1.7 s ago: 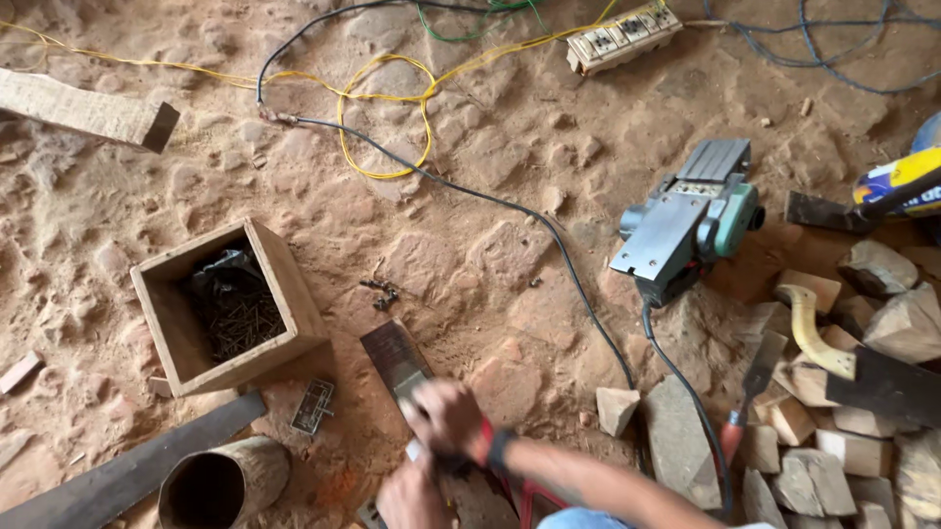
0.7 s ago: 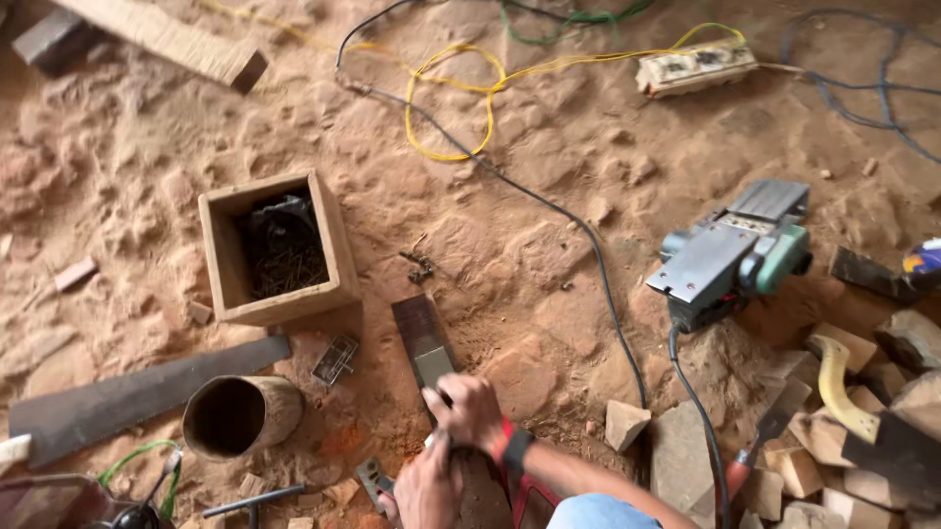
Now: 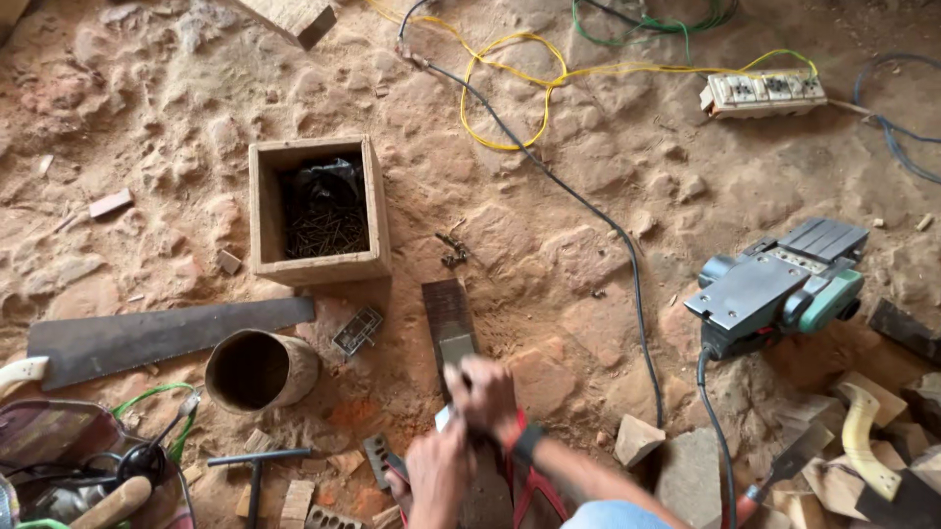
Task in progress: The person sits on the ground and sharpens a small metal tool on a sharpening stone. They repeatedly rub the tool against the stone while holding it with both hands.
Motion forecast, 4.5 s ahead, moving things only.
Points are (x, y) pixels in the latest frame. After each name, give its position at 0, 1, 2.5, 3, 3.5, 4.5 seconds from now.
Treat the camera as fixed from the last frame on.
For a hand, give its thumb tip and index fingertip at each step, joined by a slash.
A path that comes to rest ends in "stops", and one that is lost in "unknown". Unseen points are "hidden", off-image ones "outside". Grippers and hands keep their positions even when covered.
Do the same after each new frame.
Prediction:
small flat metal blade: (451, 413) (457, 411) (441, 337) (442, 341) (449, 371) (456, 412)
left hand: (457, 440)/(458, 414) (468, 435)/(468, 415) (445, 358)/(449, 353) (446, 361)/(449, 351) (456, 396)/(456, 390) (469, 439)/(469, 422)
right hand: (446, 363)/(466, 377) (453, 366)/(467, 376) (430, 296)/(446, 308) (427, 298)/(448, 312) (441, 331)/(461, 345) (447, 365)/(466, 378)

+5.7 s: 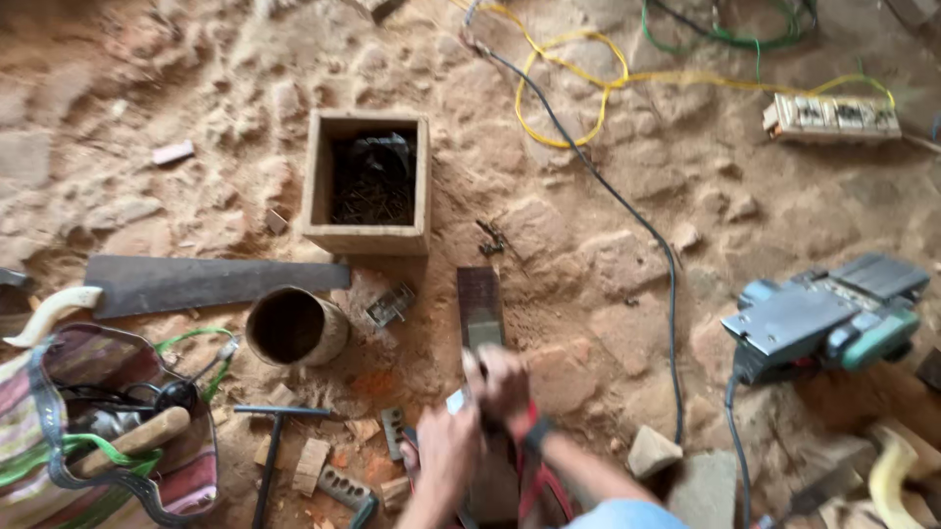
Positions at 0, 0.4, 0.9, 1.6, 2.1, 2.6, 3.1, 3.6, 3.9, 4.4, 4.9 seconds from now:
small flat metal blade: (465, 397) (467, 401) (462, 368) (463, 413) (458, 386) (456, 352) (458, 338) (465, 340) (470, 415) (462, 388) (467, 350)
left hand: (462, 416)/(471, 403) (469, 420)/(470, 411) (468, 384)/(467, 380) (472, 435)/(471, 404) (463, 414)/(464, 392) (456, 375)/(454, 371) (460, 363)/(461, 360) (472, 362)/(475, 358) (479, 439)/(481, 419) (471, 411)/(469, 398) (467, 370)/(466, 370)
right hand: (466, 352)/(481, 375) (465, 351)/(480, 367) (462, 316)/(479, 333) (461, 370)/(480, 388) (456, 343)/(473, 359) (454, 315)/(468, 331) (456, 298)/(471, 313) (459, 296)/(475, 309) (468, 367)/(488, 382) (464, 342)/(482, 359) (461, 310)/(478, 323)

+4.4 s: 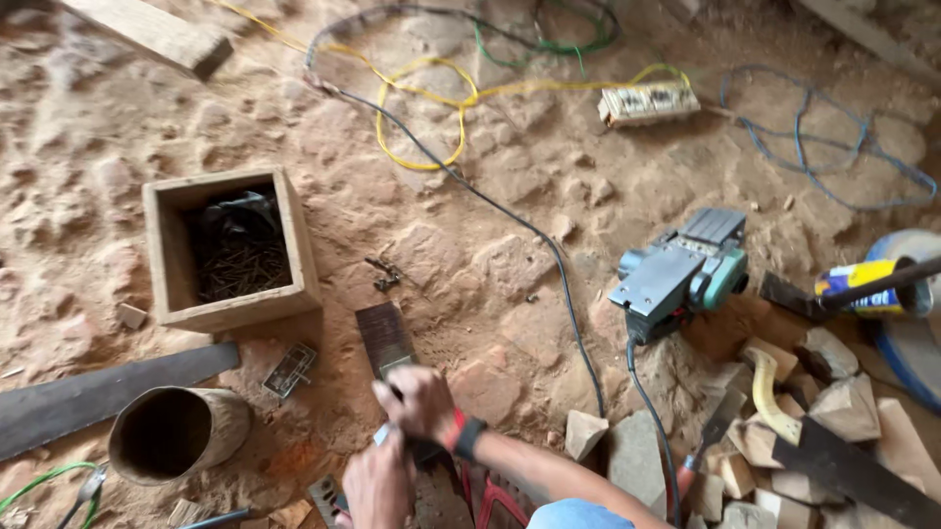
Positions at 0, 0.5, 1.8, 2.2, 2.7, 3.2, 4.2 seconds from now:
small flat metal blade: (390, 431) (386, 390) (407, 427) (388, 377) (379, 371) (385, 384) (396, 431)
left hand: (406, 451)/(401, 437) (392, 410)/(390, 410) (423, 436)/(422, 422) (398, 390)/(400, 388) (390, 386)/(393, 387) (396, 400)/(393, 399) (409, 449)/(407, 435)
right hand: (378, 384)/(401, 395) (368, 352)/(389, 360) (390, 384)/(415, 393) (371, 338)/(393, 350) (357, 334)/(380, 343) (365, 347)/(389, 359) (381, 387)/(405, 397)

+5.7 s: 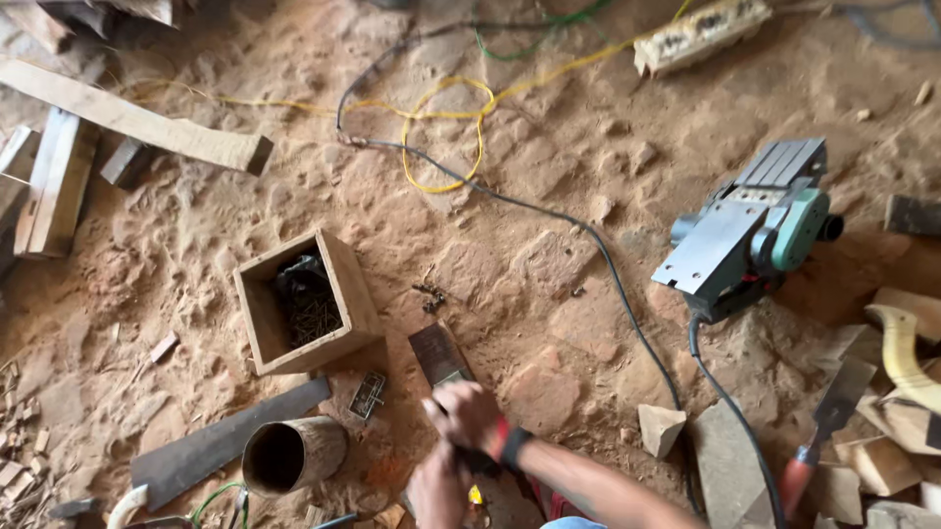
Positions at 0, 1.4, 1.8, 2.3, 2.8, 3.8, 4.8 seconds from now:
small flat metal blade: (444, 439) (452, 430) (480, 449) (472, 424) (462, 402) (456, 388) (467, 420)
left hand: (464, 457)/(457, 434) (468, 454)/(461, 442) (501, 460)/(497, 442) (491, 442)/(487, 434) (478, 418)/(478, 410) (472, 403)/(470, 399) (483, 434)/(484, 428)
right hand: (424, 401)/(441, 407) (432, 391)/(452, 400) (456, 410)/(475, 415) (445, 391)/(463, 392) (435, 367)/(461, 373) (426, 356)/(452, 361) (441, 383)/(463, 390)

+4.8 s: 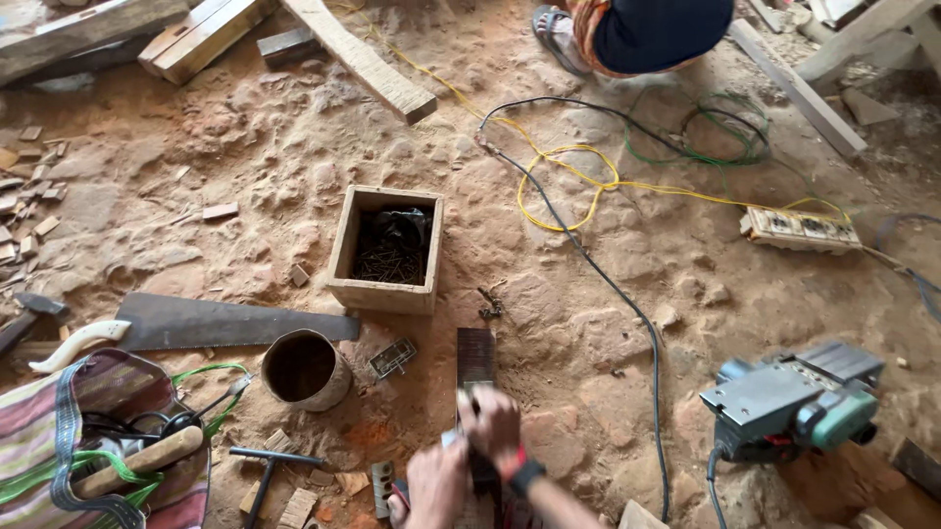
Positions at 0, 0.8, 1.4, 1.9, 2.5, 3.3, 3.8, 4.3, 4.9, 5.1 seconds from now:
small flat metal blade: (459, 435) (452, 399) (443, 408) (436, 399) (441, 406) (458, 465) (457, 436) (463, 405) (477, 403) (480, 455)
left hand: (461, 456)/(464, 451) (451, 418)/(454, 418) (443, 429)/(444, 425) (431, 415)/(435, 418) (434, 429)/(435, 419) (459, 496)/(458, 473) (458, 460)/(461, 451) (466, 426)/(467, 423) (479, 424)/(480, 423) (481, 481)/(489, 469)
right hand: (460, 388)/(472, 405) (455, 353)/(469, 369) (451, 360)/(460, 379) (447, 349)/(453, 365) (451, 356)/(460, 370) (461, 415)/(472, 431) (461, 387)/(474, 405) (466, 359)/(481, 376) (467, 359)/(483, 374) (476, 406)/(494, 424)

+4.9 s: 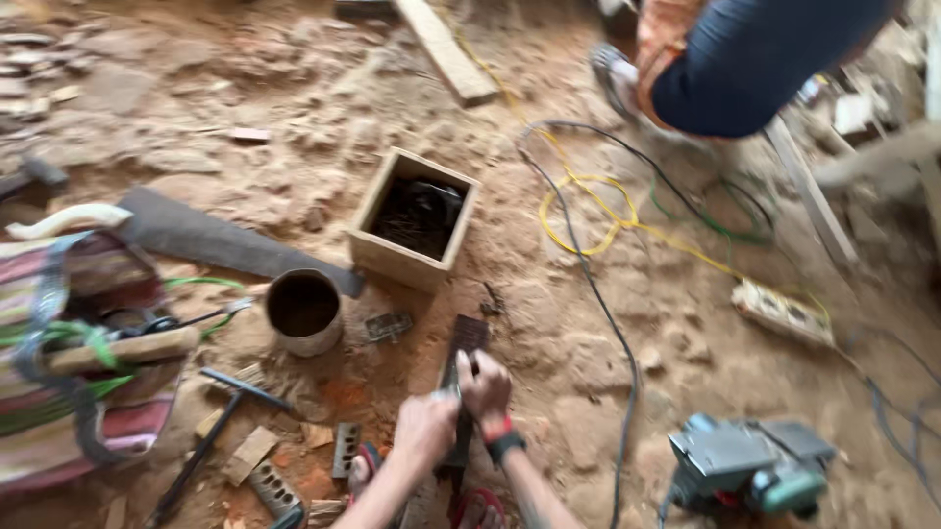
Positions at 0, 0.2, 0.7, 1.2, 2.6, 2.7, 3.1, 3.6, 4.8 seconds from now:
small flat metal blade: (456, 394) (446, 445) (451, 426) (450, 400) (432, 443) (441, 401) (430, 452) (422, 437) (430, 455)
left hand: (450, 415)/(452, 415) (438, 471)/(449, 460) (446, 456)/(455, 445) (442, 429)/(454, 411) (424, 470)/(441, 445) (431, 431)/(438, 424) (422, 481)/(429, 464) (420, 467)/(437, 424) (426, 485)/(437, 461)
right hand: (459, 349)/(470, 367) (455, 396)/(467, 418) (459, 381)/(470, 403) (459, 356)/(470, 378) (449, 399)/(456, 422) (459, 363)/(466, 385) (445, 404)/(454, 425) (444, 393)/(453, 417) (445, 406)/(455, 425)

